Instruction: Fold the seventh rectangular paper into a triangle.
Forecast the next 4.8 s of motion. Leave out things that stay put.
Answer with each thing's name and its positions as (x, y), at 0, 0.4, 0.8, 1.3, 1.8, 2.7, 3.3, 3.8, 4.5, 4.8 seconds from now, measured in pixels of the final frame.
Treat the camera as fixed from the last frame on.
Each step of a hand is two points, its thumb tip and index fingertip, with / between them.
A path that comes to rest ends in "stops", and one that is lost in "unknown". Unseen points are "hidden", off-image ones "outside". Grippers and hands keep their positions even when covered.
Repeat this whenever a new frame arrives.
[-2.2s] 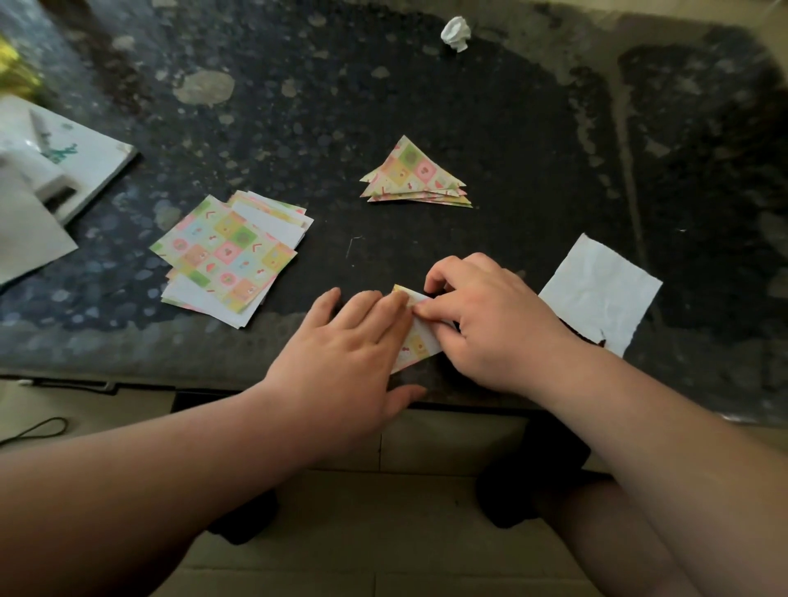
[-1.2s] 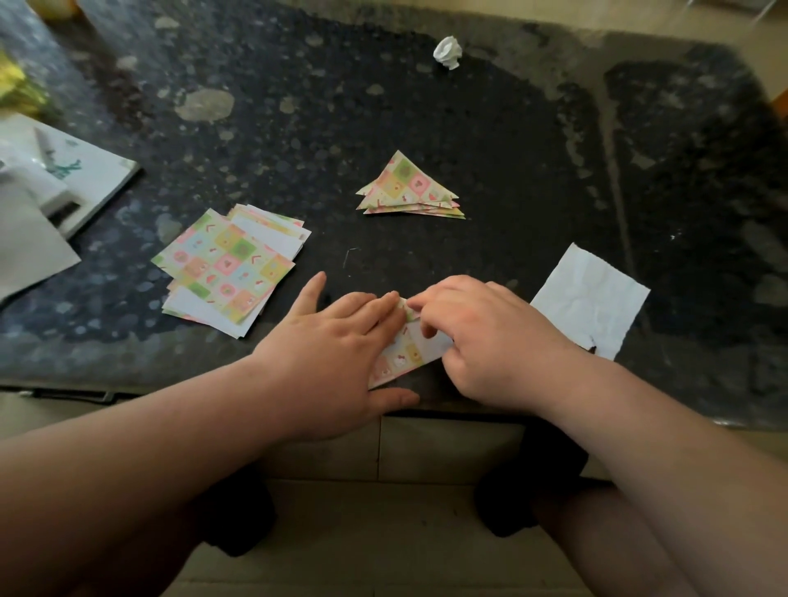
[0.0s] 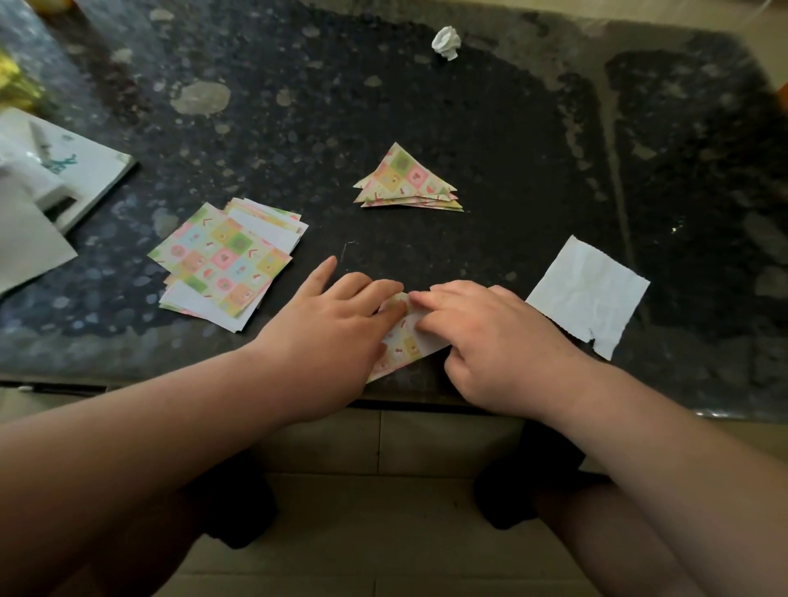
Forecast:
pastel patterned folding paper: (404, 338) (411, 337) (412, 337) (413, 334) (416, 334) (429, 329) (463, 281) (434, 330) (425, 318) (427, 335)
left hand: (375, 349)/(395, 304) (402, 345)/(412, 287) (405, 349)/(411, 289) (413, 352)/(412, 289) (405, 334)/(411, 302) (409, 284)/(412, 303) (407, 271)/(416, 284) (434, 273)/(437, 291) (412, 265)/(421, 277) (419, 278)/(427, 291)
right hand: (444, 342)/(406, 318) (438, 329)/(412, 321) (454, 342)/(430, 342) (473, 334)/(433, 321) (425, 305)/(439, 275) (430, 285)/(428, 277) (439, 274)/(439, 271) (439, 274)/(434, 277) (451, 253)/(450, 265) (427, 280)/(428, 289)

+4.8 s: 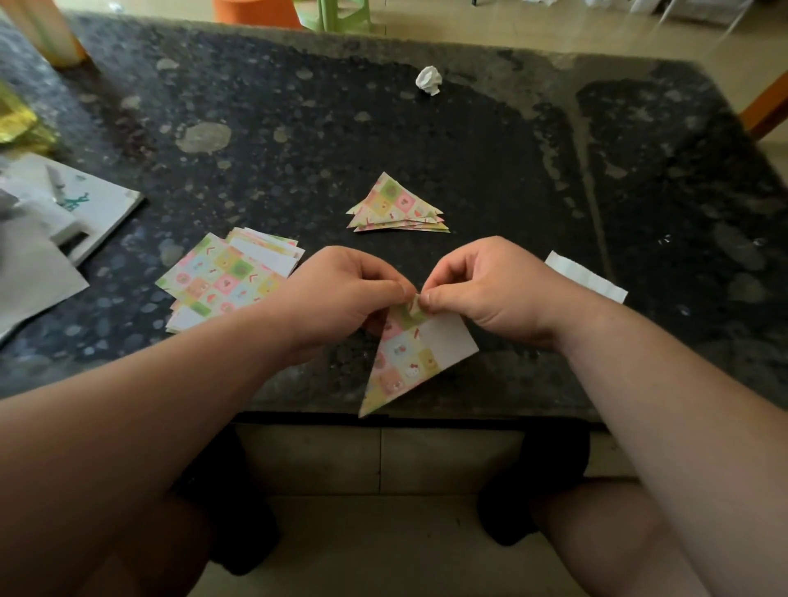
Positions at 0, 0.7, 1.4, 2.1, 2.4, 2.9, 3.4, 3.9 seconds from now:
pastel patterned folding paper: (416, 348) (455, 351) (418, 354) (411, 346) (410, 348) (407, 348) (405, 325) (414, 307)
left hand: (408, 295)/(415, 307) (386, 296)/(391, 303) (396, 320)/(387, 328) (385, 323)/(380, 325) (377, 319)/(376, 323) (391, 313)/(385, 316) (375, 320)/(372, 323) (373, 304)/(374, 297)
right hand: (415, 297)/(416, 305) (439, 304)/(441, 310) (420, 322)/(420, 314) (420, 326)/(404, 290) (417, 325)/(399, 286) (418, 323)/(401, 272) (407, 311)/(414, 260) (417, 300)/(421, 278)

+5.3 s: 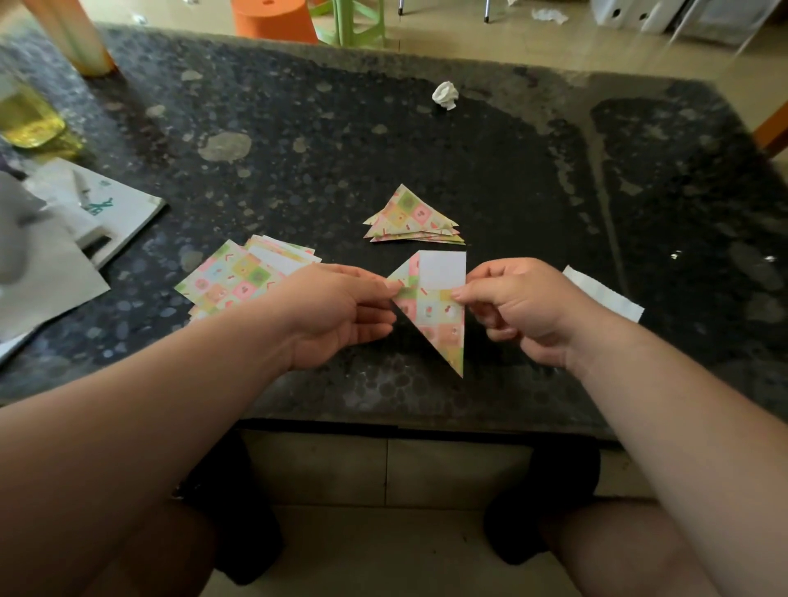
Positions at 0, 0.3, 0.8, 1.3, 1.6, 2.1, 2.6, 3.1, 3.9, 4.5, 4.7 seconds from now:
pastel patterned folding paper: (435, 302) (437, 300) (439, 292) (437, 286) (440, 282) (432, 294) (433, 296) (431, 292) (439, 334) (443, 343) (448, 344)
left hand: (405, 291)/(396, 292) (395, 297)/(401, 296) (396, 290)/(402, 287) (398, 287)/(399, 281) (399, 286)/(399, 282) (414, 291)/(414, 293) (415, 293)/(414, 296) (412, 290)/(409, 293) (409, 329)/(403, 316) (411, 316)/(404, 320) (408, 314)/(410, 317)
right hand: (450, 295)/(456, 301) (445, 297)/(451, 299) (449, 291)/(451, 291) (455, 279)/(446, 284) (458, 271)/(450, 270) (448, 279)/(440, 279) (452, 280)/(445, 280) (450, 279)/(430, 280) (442, 320)/(444, 325) (454, 333)/(463, 338) (451, 321)/(449, 311)

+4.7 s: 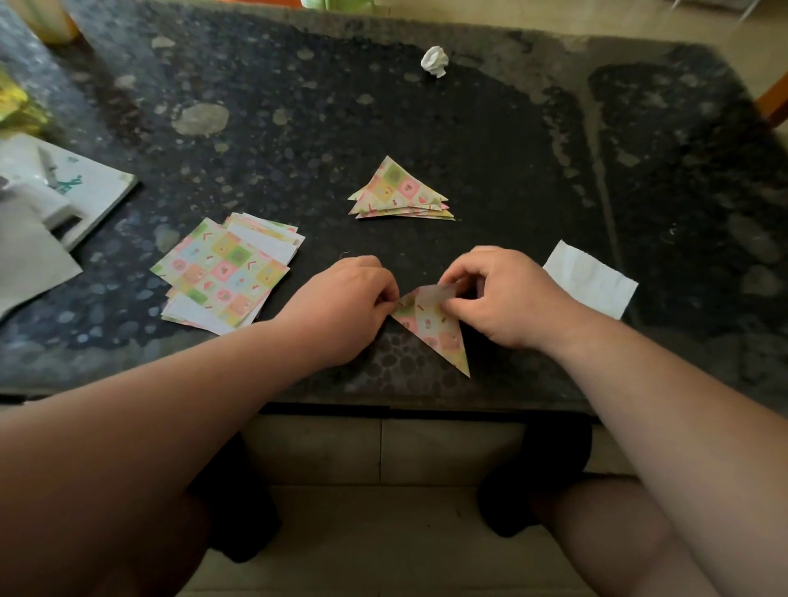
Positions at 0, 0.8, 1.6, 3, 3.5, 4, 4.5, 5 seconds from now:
left hand: (394, 293)/(397, 296) (395, 297)/(409, 296) (388, 329)/(396, 319) (433, 379)/(435, 313) (431, 379)/(430, 316) (447, 391)/(433, 317) (446, 395)/(431, 318) (444, 398)/(430, 320)
right hand: (439, 299)/(437, 289) (446, 300)/(432, 302) (447, 327)/(429, 311) (438, 336)/(427, 323) (436, 333)/(417, 308) (428, 318)/(415, 293) (467, 335)/(455, 307) (419, 300)/(435, 317)

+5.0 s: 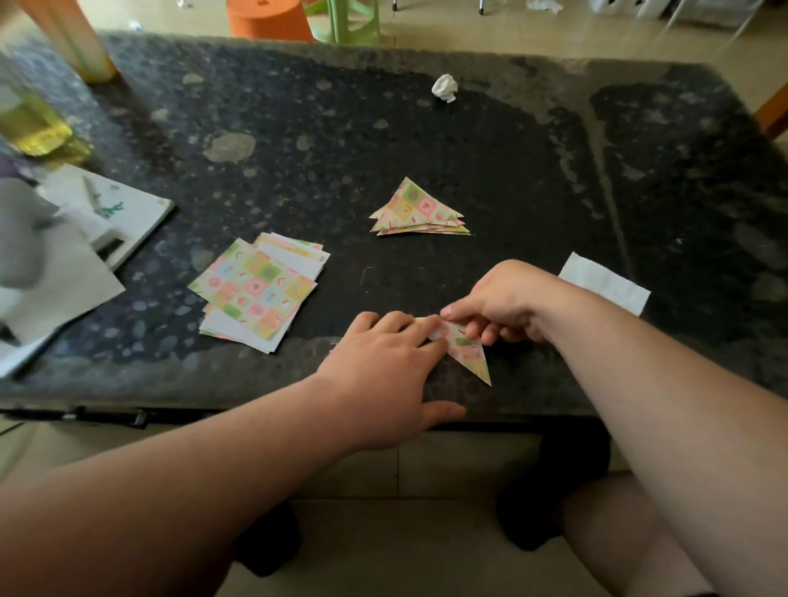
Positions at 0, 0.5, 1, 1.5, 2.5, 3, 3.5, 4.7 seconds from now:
pastel patterned folding paper: (463, 343) (463, 339) (458, 341) (458, 341) (459, 325) (455, 286) (444, 245) (448, 266)
left hand: (470, 404)/(452, 329) (473, 401)/(455, 330) (423, 308)/(408, 321) (408, 318)/(392, 328) (411, 278)/(393, 283) (444, 230)/(453, 205) (434, 269)/(434, 244) (425, 260)/(420, 289)
right hand: (440, 312)/(456, 327) (498, 304)/(505, 314) (444, 323)/(448, 335) (443, 322)/(448, 335) (452, 291)/(454, 305) (468, 248)/(481, 274) (470, 242)/(477, 260) (443, 265)/(459, 224)

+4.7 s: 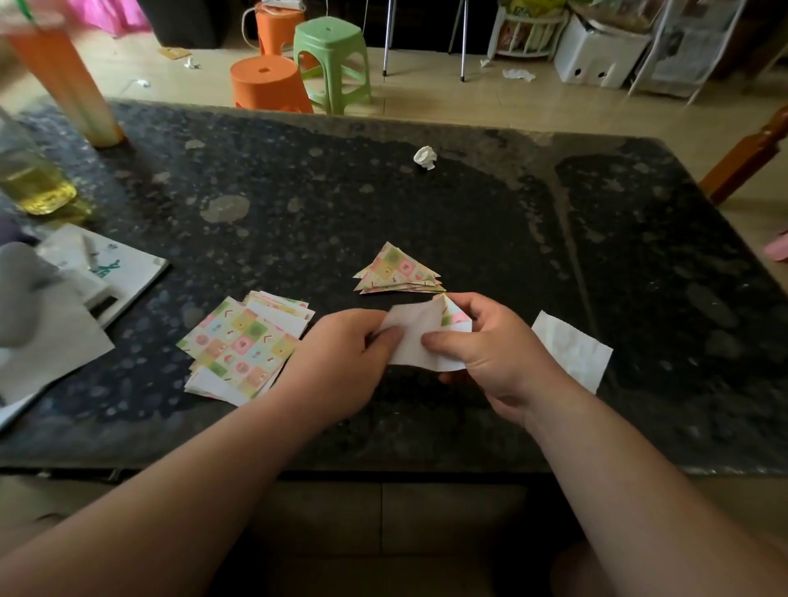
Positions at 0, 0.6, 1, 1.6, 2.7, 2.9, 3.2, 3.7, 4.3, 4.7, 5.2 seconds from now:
pastel patterned folding paper: (421, 332) (412, 324) (422, 335) (427, 382) (400, 377) (391, 353) (370, 332) (420, 357) (450, 340) (482, 304) (430, 325)
left hand: (400, 326)/(395, 354) (405, 323)/(399, 306) (415, 333)/(417, 318) (416, 330)/(425, 336) (397, 298)/(397, 319) (376, 280)/(378, 304) (352, 262)/(357, 286) (418, 312)/(421, 336) (423, 333)/(412, 356) (400, 332)/(370, 362) (404, 319)/(402, 334)
right hand: (416, 331)/(431, 294) (456, 283)/(433, 281) (437, 305)/(428, 310) (418, 336)/(407, 357) (406, 333)/(397, 357) (414, 338)/(407, 362) (447, 362)/(442, 377) (418, 308)/(411, 336) (450, 289)/(448, 310) (495, 259)/(494, 273) (445, 294)/(445, 305)

